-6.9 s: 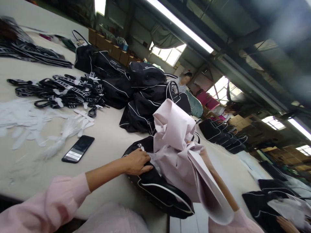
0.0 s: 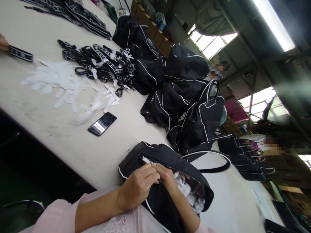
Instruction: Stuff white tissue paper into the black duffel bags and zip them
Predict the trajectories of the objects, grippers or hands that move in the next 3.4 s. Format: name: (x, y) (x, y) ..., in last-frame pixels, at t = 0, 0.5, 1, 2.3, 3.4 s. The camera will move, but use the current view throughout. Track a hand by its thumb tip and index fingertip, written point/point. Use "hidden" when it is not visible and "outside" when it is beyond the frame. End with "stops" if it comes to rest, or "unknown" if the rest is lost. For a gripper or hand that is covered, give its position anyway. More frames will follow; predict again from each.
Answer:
white tissue paper: (187, 191) (174, 154) (181, 185) (163, 170) (175, 167)
black duffel bag with white piping: (165, 184) (165, 181) (172, 200) (154, 182) (161, 181)
left hand: (157, 177)/(161, 184) (163, 148)/(164, 149) (154, 167)/(155, 170) (121, 145)/(122, 137) (161, 138)/(164, 138)
right hand: (152, 171)/(147, 169) (176, 164)/(173, 160) (163, 193)/(159, 173) (146, 151)/(142, 154) (180, 169)/(176, 161)

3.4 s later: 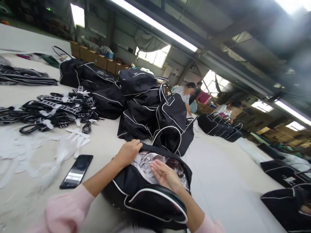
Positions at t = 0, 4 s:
black duffel bag with white piping: (148, 188) (144, 176)
left hand: (137, 150)/(140, 149) (142, 177)/(144, 169)
right hand: (155, 166)/(155, 163) (160, 181)/(154, 174)

